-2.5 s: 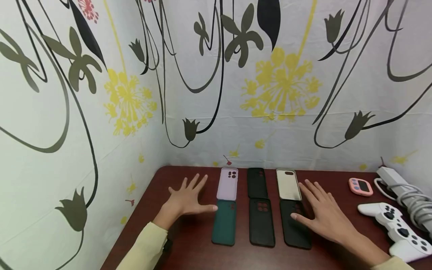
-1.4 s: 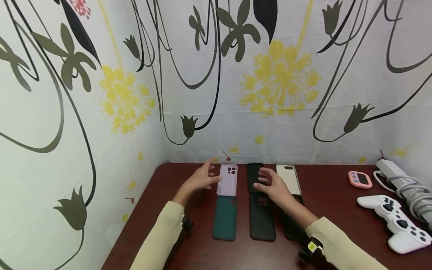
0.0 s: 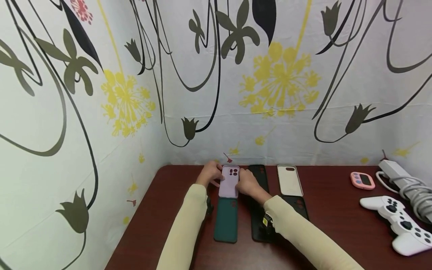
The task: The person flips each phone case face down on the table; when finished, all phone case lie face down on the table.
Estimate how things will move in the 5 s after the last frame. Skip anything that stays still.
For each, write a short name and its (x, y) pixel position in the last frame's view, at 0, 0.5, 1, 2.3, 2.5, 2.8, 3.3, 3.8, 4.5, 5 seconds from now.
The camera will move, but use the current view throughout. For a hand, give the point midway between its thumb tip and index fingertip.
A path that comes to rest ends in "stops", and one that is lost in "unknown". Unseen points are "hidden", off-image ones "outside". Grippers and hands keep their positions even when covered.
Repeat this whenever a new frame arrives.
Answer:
left hand: (227, 174) (227, 173) (227, 170) (230, 170) (233, 171) (236, 172) (239, 174) (237, 175) (233, 175) (230, 175)
right hand: (242, 182) (242, 181) (242, 182) (234, 174) (235, 173) (236, 169) (237, 170) (241, 170) stops

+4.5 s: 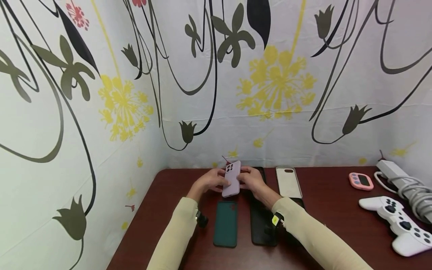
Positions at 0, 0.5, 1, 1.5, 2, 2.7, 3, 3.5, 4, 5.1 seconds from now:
left hand: (232, 178) (228, 178) (226, 178) (225, 179) (225, 180) (223, 178) (231, 173) (252, 175) stops
right hand: (243, 172) (242, 175) (240, 179) (239, 182) (238, 184) (252, 179) (266, 177) (273, 179) (271, 181) (269, 181)

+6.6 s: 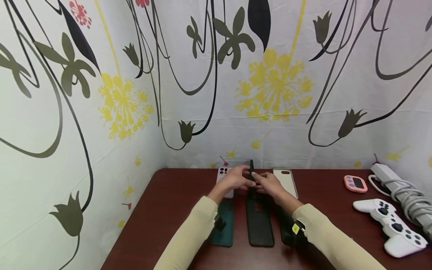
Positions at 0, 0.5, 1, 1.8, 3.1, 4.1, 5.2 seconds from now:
left hand: (257, 176) (259, 177) (256, 177) (255, 178) (249, 182) (248, 180) (278, 178)
right hand: (259, 175) (262, 175) (266, 177) (269, 175) (262, 184) (269, 179) (302, 179)

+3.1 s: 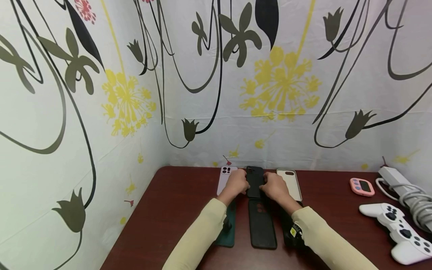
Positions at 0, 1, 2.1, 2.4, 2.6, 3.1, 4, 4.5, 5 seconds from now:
gray and cream phone case: (289, 185) (289, 185) (289, 185) (289, 185) (289, 185) (289, 185) (286, 183) (280, 182) (277, 181)
left hand: (252, 183) (251, 181) (282, 179) (285, 186) (286, 186) (284, 186) (285, 181) (278, 177) (275, 175)
right hand: (265, 184) (273, 180) (306, 180) (305, 183) (304, 184) (303, 184) (298, 183) (291, 181) (286, 178)

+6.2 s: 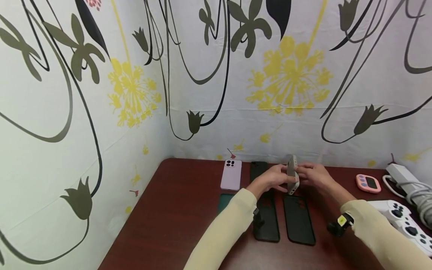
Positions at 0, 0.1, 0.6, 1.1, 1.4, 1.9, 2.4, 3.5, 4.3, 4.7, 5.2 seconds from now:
right hand: (299, 167) (301, 167) (308, 167) (308, 167) (306, 172) (305, 175) (303, 177) (305, 176) (314, 199) (317, 210) (313, 213)

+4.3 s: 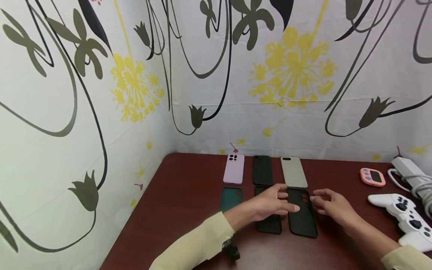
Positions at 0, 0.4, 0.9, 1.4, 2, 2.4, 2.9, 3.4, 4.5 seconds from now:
black phone case: (302, 212) (301, 212) (302, 212) (309, 215) (315, 213) (310, 211) (305, 210) (298, 212) (307, 212)
left hand: (295, 195) (295, 201) (298, 203) (306, 203) (314, 206) (318, 207) (310, 207) (299, 208) (301, 209)
right hand: (317, 193) (320, 204) (316, 207) (326, 202) (334, 195) (326, 198) (319, 201) (309, 206) (317, 203)

